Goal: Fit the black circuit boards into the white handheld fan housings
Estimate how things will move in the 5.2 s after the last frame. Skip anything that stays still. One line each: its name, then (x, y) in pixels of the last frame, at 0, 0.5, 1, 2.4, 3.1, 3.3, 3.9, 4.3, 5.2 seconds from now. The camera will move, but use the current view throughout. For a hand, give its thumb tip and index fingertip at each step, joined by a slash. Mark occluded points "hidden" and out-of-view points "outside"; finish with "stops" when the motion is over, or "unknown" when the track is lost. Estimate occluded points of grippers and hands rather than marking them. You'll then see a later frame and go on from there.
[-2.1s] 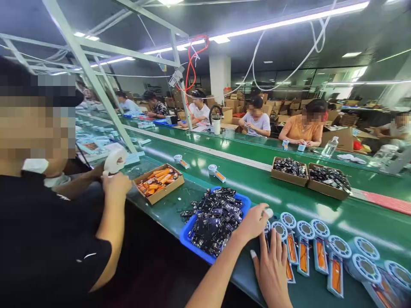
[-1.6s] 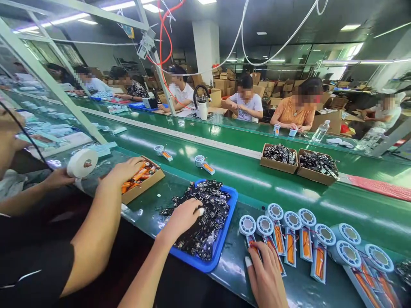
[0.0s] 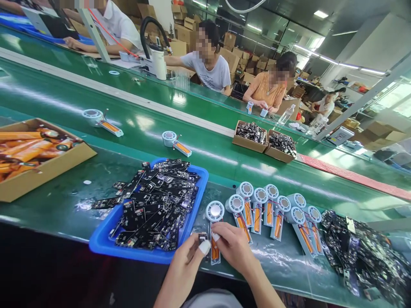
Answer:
pale blue-white fan housing with orange battery: (215, 225) (215, 226) (216, 226) (217, 235) (213, 235) (213, 237) (212, 237) (212, 233) (213, 241)
black circuit board: (202, 238) (203, 234) (201, 235) (211, 238) (198, 249) (199, 247) (195, 247) (198, 249) (193, 251)
left hand: (211, 241)/(210, 241) (204, 236)/(205, 236) (209, 234)/(208, 235) (204, 245)/(214, 244) (197, 254)/(201, 240) (197, 253)/(203, 246) (197, 251)/(198, 241) (196, 257)/(200, 244) (193, 253)/(199, 234)
right hand: (218, 233)/(207, 233) (217, 234)/(206, 230) (217, 234)/(206, 234) (220, 234)/(215, 231) (214, 243)/(204, 243) (212, 244)/(204, 245) (210, 241)/(207, 246) (207, 241)/(208, 248) (228, 244)/(221, 239)

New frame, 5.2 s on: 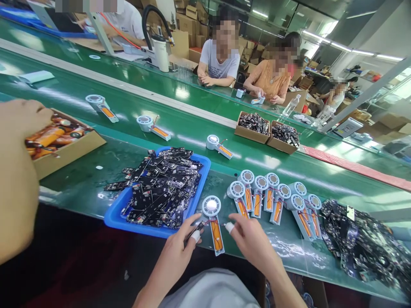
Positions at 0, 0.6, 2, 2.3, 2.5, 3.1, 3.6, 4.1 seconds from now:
pale blue-white fan housing with orange battery: (214, 222) (212, 225) (213, 223) (210, 224) (210, 218) (213, 219) (207, 207) (214, 212)
black circuit board: (196, 230) (195, 227) (195, 235) (193, 232) (207, 250) (219, 249) (230, 215) (220, 235)
left hand: (196, 232)/(201, 217) (190, 239)/(207, 223) (198, 234)/(206, 228) (198, 229)/(204, 222) (195, 238)/(205, 230) (217, 224)/(219, 212) (208, 211)/(209, 204) (212, 217)/(214, 206)
right hand: (229, 225)/(222, 220) (207, 224)/(208, 215) (210, 223)/(201, 224) (216, 219)/(209, 217) (207, 232)/(204, 224) (216, 230)/(208, 240) (220, 215)/(222, 204) (210, 240)/(221, 254)

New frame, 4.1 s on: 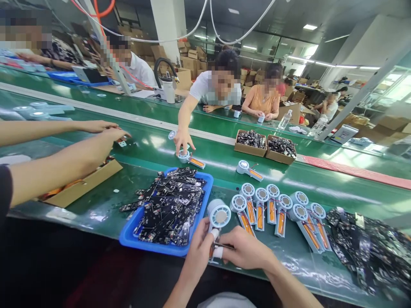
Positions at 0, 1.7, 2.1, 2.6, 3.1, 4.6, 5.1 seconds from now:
pale blue-white fan housing with orange battery: (217, 225) (216, 215) (216, 214) (218, 211) stops
black circuit board: (223, 246) (226, 235) (219, 232) (223, 216) stops
pale blue-white fan housing with orange battery: (242, 213) (242, 213) (242, 213) (242, 213) (241, 210) (241, 232) (238, 233)
black circuit board: hidden hidden hidden hidden (214, 205) (222, 238) (216, 238)
right hand: (214, 252)/(225, 266) (218, 251)/(217, 216) (221, 244)/(217, 216) (220, 238)/(224, 213) (245, 221)/(238, 220) (241, 241)/(229, 234) (237, 235)/(230, 237)

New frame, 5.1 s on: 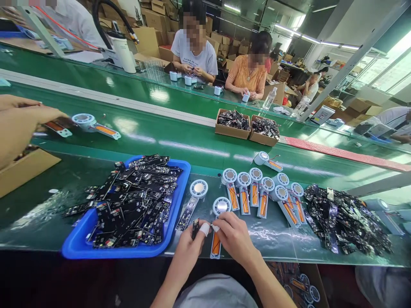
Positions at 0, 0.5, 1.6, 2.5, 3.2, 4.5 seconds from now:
black circuit board: (196, 228) (201, 225) (206, 226) (201, 229) (206, 225) (199, 240)
left hand: (209, 223)/(208, 225) (210, 222)/(209, 227) (204, 234)/(209, 228) (200, 232)/(204, 220) (206, 233)/(211, 234) (202, 237)/(209, 225)
right hand: (218, 223)/(211, 225) (214, 225)/(213, 228) (213, 222)/(212, 229) (229, 228)/(220, 227) (217, 229)/(208, 232) (216, 224)/(213, 233)

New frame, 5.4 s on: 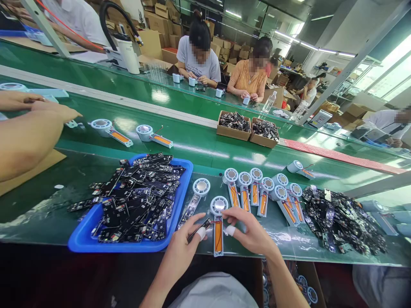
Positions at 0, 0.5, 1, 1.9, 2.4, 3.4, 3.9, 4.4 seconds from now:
pale blue-white fan housing with orange battery: (218, 222) (218, 222) (215, 220) (216, 220) (215, 222) (216, 222) (212, 209) (218, 207)
left hand: (203, 229)/(206, 215) (206, 231)/(211, 219) (200, 230)/(213, 219) (204, 236)/(208, 222) (203, 228)/(211, 220) (205, 228)/(212, 222) unknown
right hand: (225, 228)/(218, 216) (222, 225)/(213, 226) (218, 228)/(212, 232) (215, 221)/(210, 227) (213, 220)/(207, 220) (211, 225)/(207, 224) (204, 225)/(207, 216) (214, 232)/(212, 226)

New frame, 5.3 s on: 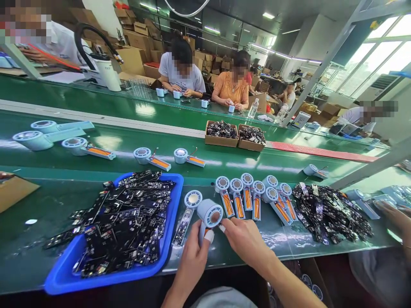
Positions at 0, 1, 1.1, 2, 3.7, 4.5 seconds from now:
pale blue-white fan housing with orange battery: (187, 214) (187, 214) (187, 214) (187, 214) hidden (252, 161)
pale blue-white fan housing with orange battery: (208, 221) (209, 220) (210, 220) (216, 214) hidden (259, 158)
black circuit board: hidden (217, 233) (221, 234) (218, 228) hidden (263, 163)
left hand: (209, 231)/(207, 220) (208, 230)/(208, 221) (208, 230)/(207, 219) (210, 225)/(215, 220) (204, 229)/(212, 227) (199, 227)/(207, 225)
right hand: (227, 228)/(224, 232) (215, 241)/(213, 234) (217, 241)/(214, 225) (217, 243)/(218, 212) unknown

